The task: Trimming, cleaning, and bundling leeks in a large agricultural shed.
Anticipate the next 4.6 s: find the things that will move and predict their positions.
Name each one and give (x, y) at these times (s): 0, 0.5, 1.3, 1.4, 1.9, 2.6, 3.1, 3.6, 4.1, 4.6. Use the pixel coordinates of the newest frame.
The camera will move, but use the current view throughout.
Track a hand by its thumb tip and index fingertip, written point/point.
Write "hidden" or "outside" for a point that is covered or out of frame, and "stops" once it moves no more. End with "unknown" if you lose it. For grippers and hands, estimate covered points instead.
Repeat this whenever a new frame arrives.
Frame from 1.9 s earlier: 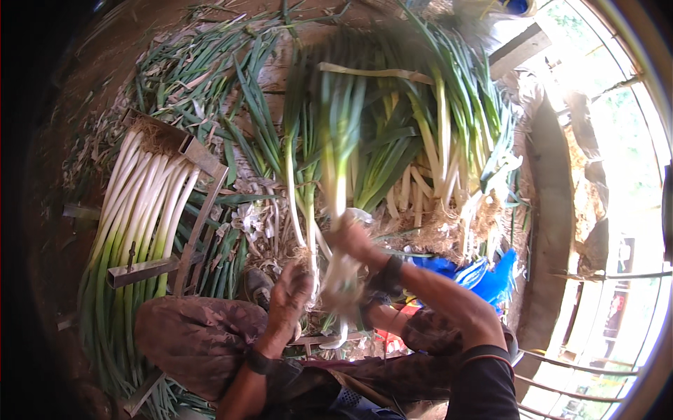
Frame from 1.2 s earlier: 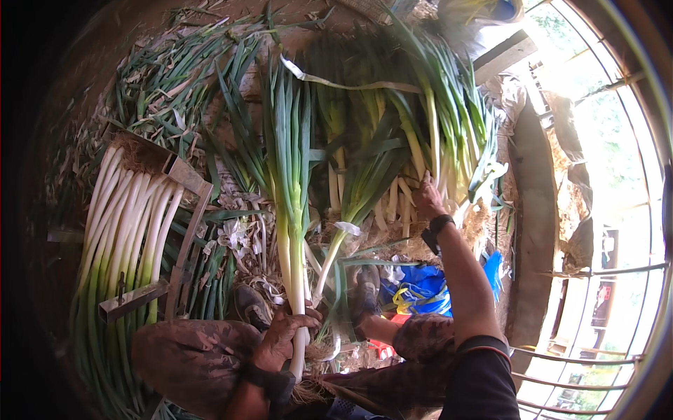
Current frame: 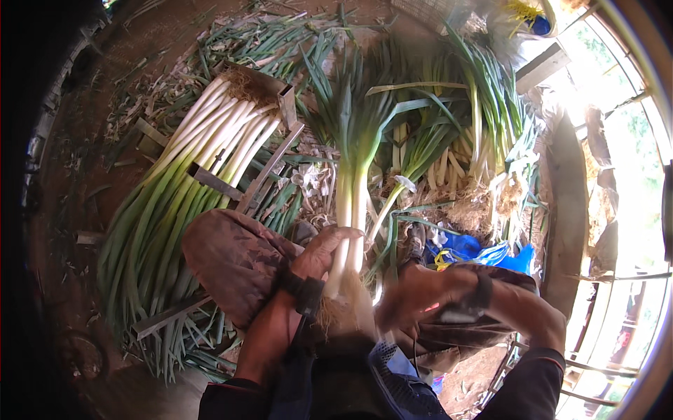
bunch of thick leeks: (353, 184) (362, 227) (508, 177) (493, 189) (493, 183) (450, 179) (491, 249) (517, 338) hidden (128, 50)
left hand: (358, 232)/(362, 233) (331, 325)/(339, 300) (452, 233)/(454, 179) (463, 226)/(460, 179) (461, 198)/(458, 152) (466, 220)/(461, 179) (519, 248)/(509, 207) (503, 280)/(498, 250) unknown
right hand: (397, 319)/(387, 318) (328, 270)/(305, 256) (623, 174)/(521, 41) (641, 123)/(555, 4) unknown

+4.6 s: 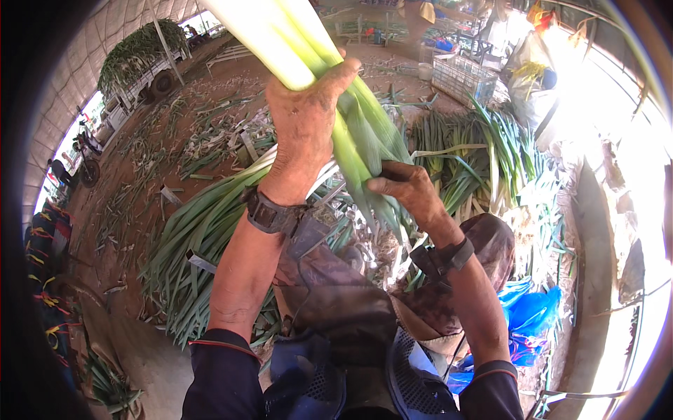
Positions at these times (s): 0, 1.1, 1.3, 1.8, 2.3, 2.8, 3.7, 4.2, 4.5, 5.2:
bunch of thick leeks: (321, 73) (97, 133) (162, 126) (278, 173) (293, 176) (296, 178) (306, 180) stops
left hand: (357, 67)/(342, 55) (100, 53)/(111, 26) (150, 145)/(153, 126) (268, 203)/(266, 195) (296, 203)/(293, 203) (280, 215)/(283, 205) (292, 234)/(289, 216) (262, 222)/(263, 200) (244, 218)/(247, 204) (380, 232)/(379, 236)
right hand: (372, 184)/(375, 170) (360, 164)/(360, 160) (365, 196)/(364, 192) (347, 221)/(346, 219) (319, 188)/(326, 187) (321, 180)/(320, 189) (332, 183)/(328, 179) (408, 253)/(410, 256) (389, 244)/(397, 234) (419, 262)/(420, 262)

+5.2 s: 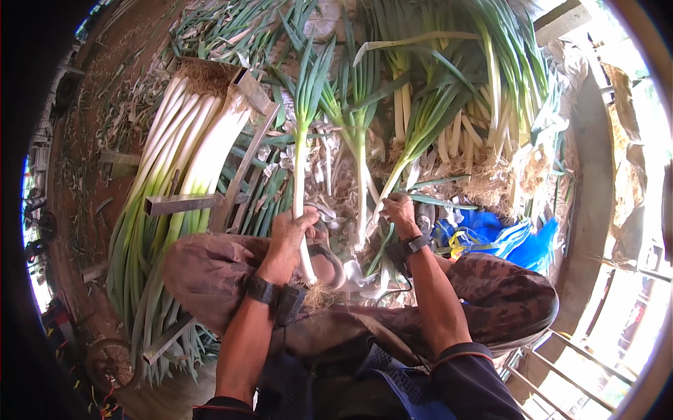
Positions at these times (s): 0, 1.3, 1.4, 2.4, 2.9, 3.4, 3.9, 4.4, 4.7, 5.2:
bunch of leeks with roots: (301, 152) (313, 112) (308, 124) (322, 148) (345, 151) (269, 128) (330, 136) (332, 126) (327, 136) (330, 140)
left hand: (316, 216)/(318, 212) (341, 247)/(331, 230) (347, 236)/(339, 223) (348, 207)/(347, 199) (348, 214)/(347, 203) (283, 217)/(278, 191) (350, 218)/(349, 213) (347, 220)/(348, 213) (361, 221)/(367, 211) (353, 220)/(353, 214)
right hand: (381, 204)/(383, 202) (360, 156)/(359, 152) (382, 149)/(387, 144) (357, 228)/(368, 201) (369, 170)/(364, 181) (322, 188)/(336, 168) (467, 125)/(474, 109) (363, 186)/(375, 174) (429, 157)/(428, 145) (493, 188)/(498, 191)

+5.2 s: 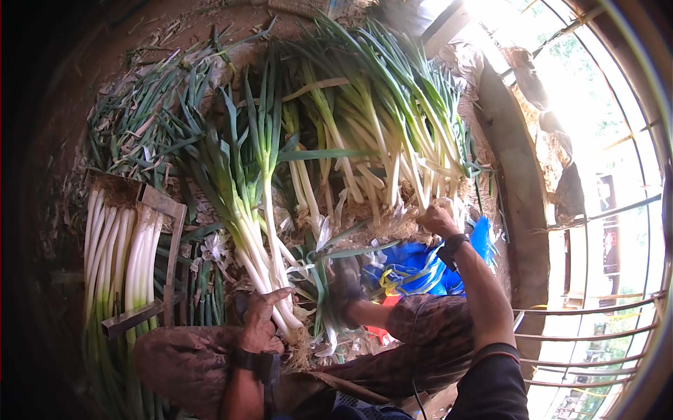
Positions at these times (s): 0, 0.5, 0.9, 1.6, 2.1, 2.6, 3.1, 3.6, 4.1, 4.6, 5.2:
bunch of leeks with roots: (247, 226) (267, 264) (244, 322) (194, 404) (196, 325) outside (363, 392) (403, 342) (320, 298) (330, 380) (341, 374)
left hand: (288, 293)/(288, 287) (306, 330)/(303, 326) (277, 373)/(281, 357) outside unknown
right hand: (418, 217)/(424, 218) (326, 361)/(328, 351) (292, 321)/(260, 298) (218, 366)/(176, 325) (234, 343)/(200, 303) unknown

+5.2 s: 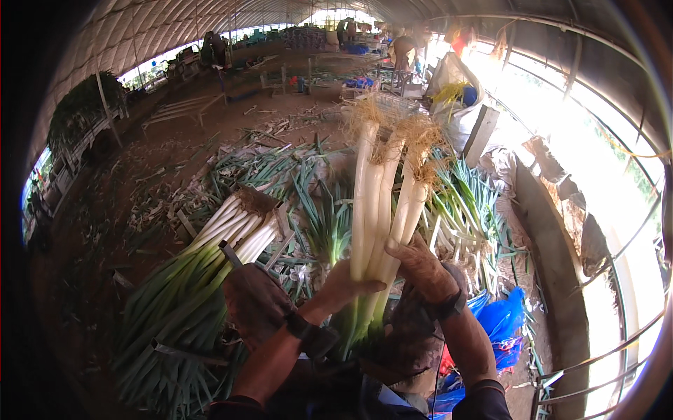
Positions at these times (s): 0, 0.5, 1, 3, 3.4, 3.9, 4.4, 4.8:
bunch of leeks with roots: (374, 262) (388, 266) (405, 272) (73, 165) (137, 251) (219, 254) (230, 263) hidden
left hand: (382, 285)/(383, 267) (391, 287)/(391, 272) (396, 287)/(398, 262) (82, 104)/(80, 54) (132, 262)/(134, 233) (224, 269)/(219, 251) (207, 290)/(208, 268) (193, 292)/(195, 272)
right hand: (391, 242)/(378, 225) (396, 240)/(390, 218) (414, 247)/(407, 225) unknown

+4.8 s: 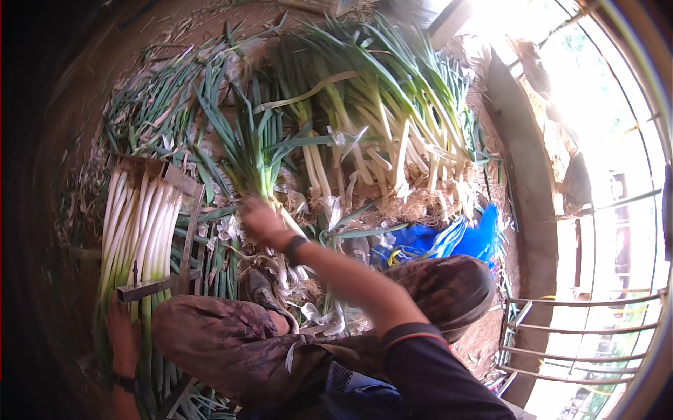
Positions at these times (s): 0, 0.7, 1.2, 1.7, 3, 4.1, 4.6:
small bunch of leeks: hidden (434, 129) (404, 130) (280, 208) (275, 223) (286, 205) (284, 208)
left hand: (132, 333)/(120, 308) (197, 374)/(192, 359) (322, 290)/(319, 279) (301, 266)/(306, 265) (299, 283)/(295, 277) (314, 277)/(304, 270) (310, 280)/(300, 272)
right hand: (239, 226)/(232, 213) (430, 150)/(448, 129) (400, 168)/(407, 163) (311, 268)/(310, 266) (304, 269)/(308, 263) (484, 149)/(479, 154) (426, 178)/(432, 188)

